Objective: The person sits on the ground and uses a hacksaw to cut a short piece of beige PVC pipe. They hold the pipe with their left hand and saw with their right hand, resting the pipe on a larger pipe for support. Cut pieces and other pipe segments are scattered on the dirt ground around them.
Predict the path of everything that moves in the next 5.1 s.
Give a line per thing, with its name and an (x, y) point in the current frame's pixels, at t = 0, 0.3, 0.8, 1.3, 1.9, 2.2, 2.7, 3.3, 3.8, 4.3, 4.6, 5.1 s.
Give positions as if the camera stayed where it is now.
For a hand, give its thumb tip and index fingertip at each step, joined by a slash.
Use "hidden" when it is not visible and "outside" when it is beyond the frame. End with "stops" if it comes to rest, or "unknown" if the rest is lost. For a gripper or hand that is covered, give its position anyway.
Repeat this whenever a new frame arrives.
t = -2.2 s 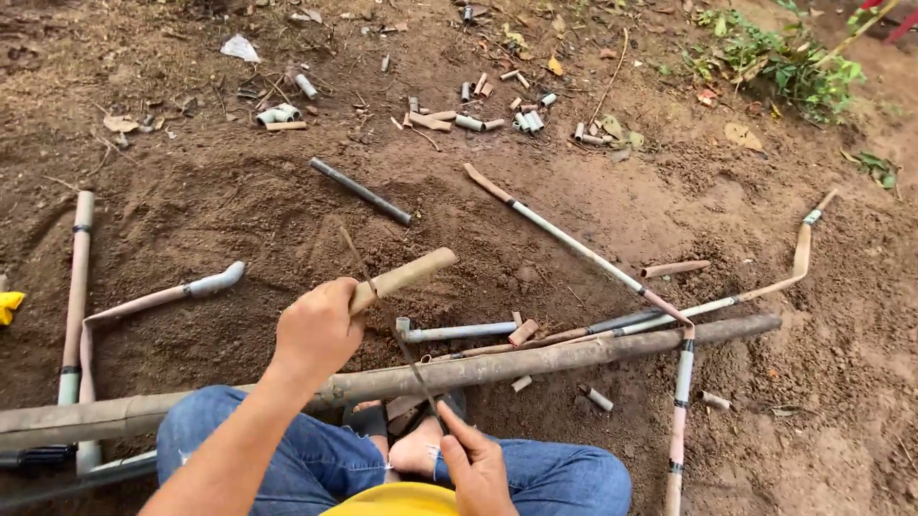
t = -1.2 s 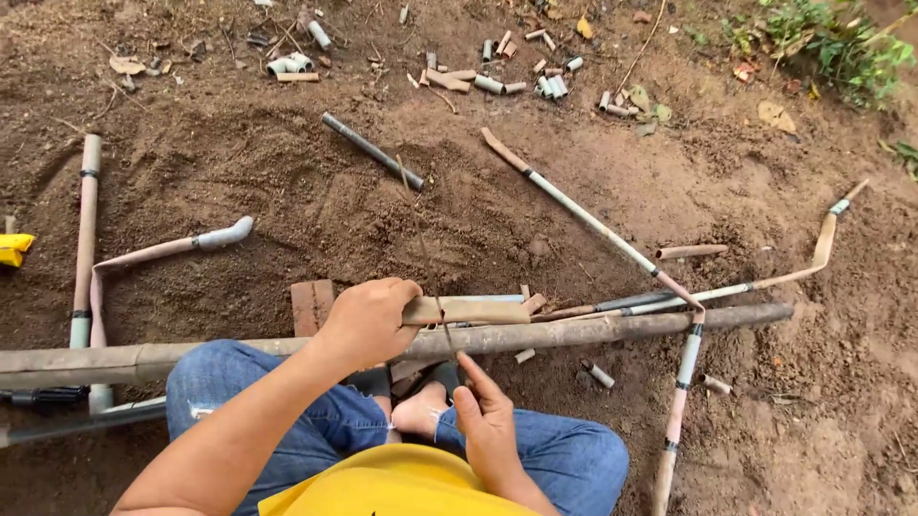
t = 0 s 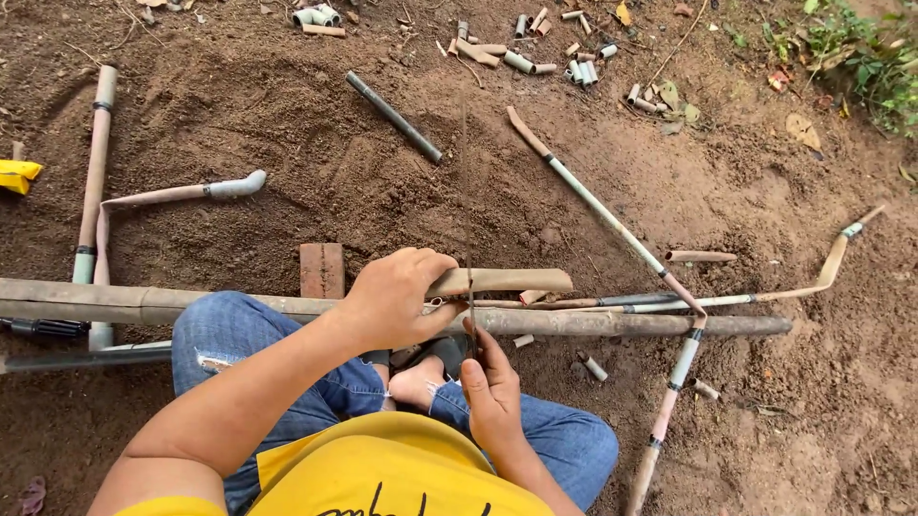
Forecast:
short beige PVC pipe: (491, 280) (489, 288) (480, 292) (462, 311) (452, 283) (457, 290) (461, 286) (448, 266) (416, 201) (446, 265) (463, 278) (464, 291)
hacksaw blade: (468, 229) (465, 234) (448, 284) (436, 255) (432, 261) (435, 269) (433, 263) (428, 289) (407, 276) (428, 291) (442, 281) (442, 276)
left hand: (460, 306)/(451, 274) (464, 317)/(458, 277) (466, 315)/(447, 289) (448, 330)/(412, 319) (432, 303)/(421, 268) (432, 335)/(430, 290) (434, 321)/(427, 303) (406, 277)/(398, 280) (377, 217)/(369, 218) (408, 272)/(400, 274) (411, 283)/(416, 287) (415, 294)/(419, 284)
right hand: (466, 361)/(465, 325) (463, 368)/(466, 330) (454, 368)/(448, 332) (463, 372)/(439, 386) (451, 369)/(427, 385) (451, 369)/(425, 383) (442, 367)/(420, 378) (443, 366)/(421, 384) (439, 380)/(417, 395) (443, 370)/(424, 383) (452, 362)/(431, 373) (451, 354)/(430, 368)

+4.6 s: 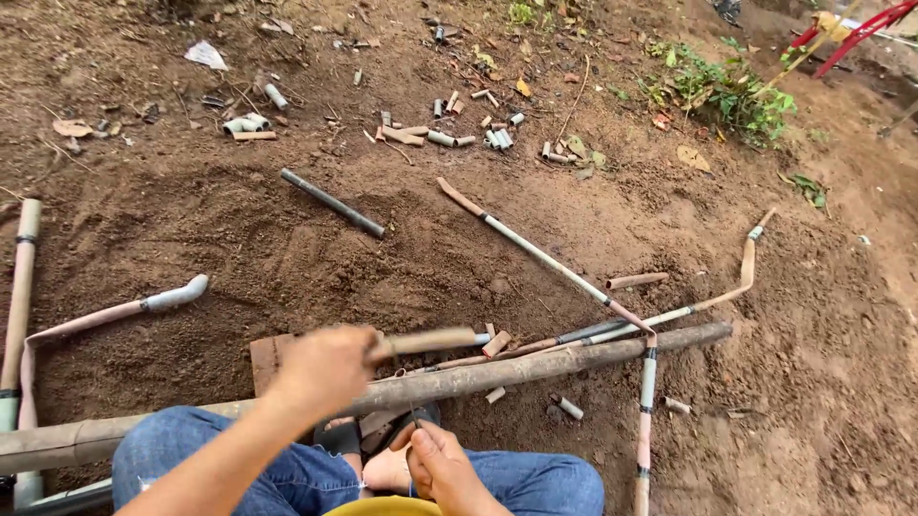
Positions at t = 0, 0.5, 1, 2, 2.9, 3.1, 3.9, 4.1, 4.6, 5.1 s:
short beige PVC pipe: (412, 344) (416, 357) (379, 308) (381, 336) (411, 359) (414, 359) (368, 294) (371, 299) (396, 338) (375, 307)
hacksaw blade: (392, 351) (392, 346) (372, 358) (363, 355) (383, 339) (388, 329) (360, 347) (362, 351) (367, 335) (356, 348)
left hand: (362, 360)/(368, 362) (367, 370)/(370, 359) (336, 325)/(340, 326) (333, 355)/(336, 350) (370, 372)/(366, 375) (364, 372)/(369, 355) (326, 322)/(322, 315) (335, 327)/(330, 323) (352, 358)/(351, 346) (339, 336)/(331, 342)
right hand: (414, 431)/(396, 448) (413, 423)/(395, 443) (397, 440)/(381, 457) (390, 437)/(375, 459) (404, 426)/(388, 443) (409, 421)/(394, 440) (397, 450)/(388, 469) (399, 453)/(382, 476) (408, 437)/(394, 452) (392, 452)/(377, 473)

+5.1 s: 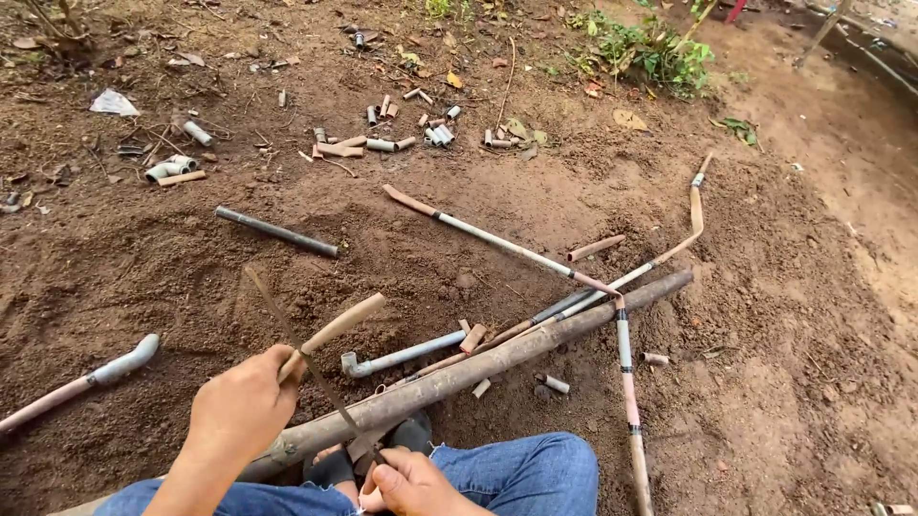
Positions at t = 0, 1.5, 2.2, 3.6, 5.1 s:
short beige PVC pipe: (331, 330) (368, 362) (343, 339) (289, 327) (303, 333)
hacksaw blade: (318, 376) (336, 356) (331, 372) (310, 394) (321, 399)
left hand: (298, 367)/(292, 375) (314, 395)/(322, 384) (306, 372)/(299, 368) (252, 365)/(250, 367) (273, 370)/(274, 378)
right hand: (374, 471)/(365, 495) (384, 445)/(377, 467) (380, 457)/(380, 475) (379, 478)/(380, 500) (380, 483)/(385, 506)

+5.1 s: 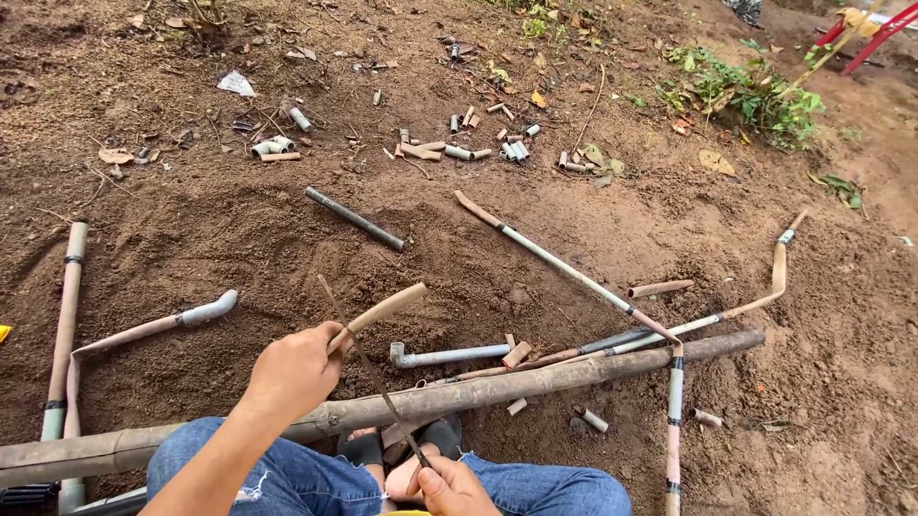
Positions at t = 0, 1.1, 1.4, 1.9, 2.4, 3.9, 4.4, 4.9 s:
short beige PVC pipe: (373, 314) (404, 375) (424, 399) (422, 407) (425, 396) (427, 391) stops
hacksaw blade: (376, 378) (420, 425) (431, 426) (429, 431) (425, 417) (417, 396) stops
left hand: (343, 341)/(340, 349) (382, 394)/(376, 397) (396, 415)/(404, 405) (392, 414)/(397, 412) (394, 407)/(399, 408) (397, 402)/(401, 409) (396, 398)/(401, 407) (394, 396)/(399, 401)
right hand: (416, 471)/(416, 495) (449, 489)/(445, 463) (460, 484)/(457, 454) (454, 478)/(448, 448) (451, 476)/(442, 439) (454, 455)/(432, 413) (456, 456)/(433, 415) (451, 455)/(438, 419)

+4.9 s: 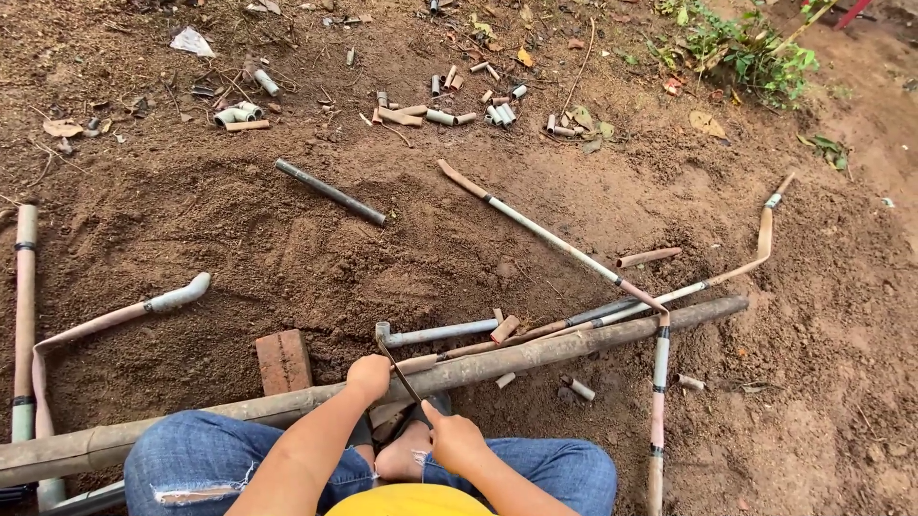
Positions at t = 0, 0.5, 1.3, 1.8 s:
short beige PVC pipe: (409, 365) (408, 365) (410, 353) (391, 351)
left hand: (378, 377)/(384, 381) (374, 377)/(382, 382) (376, 369)/(382, 373) (364, 366)/(364, 366)

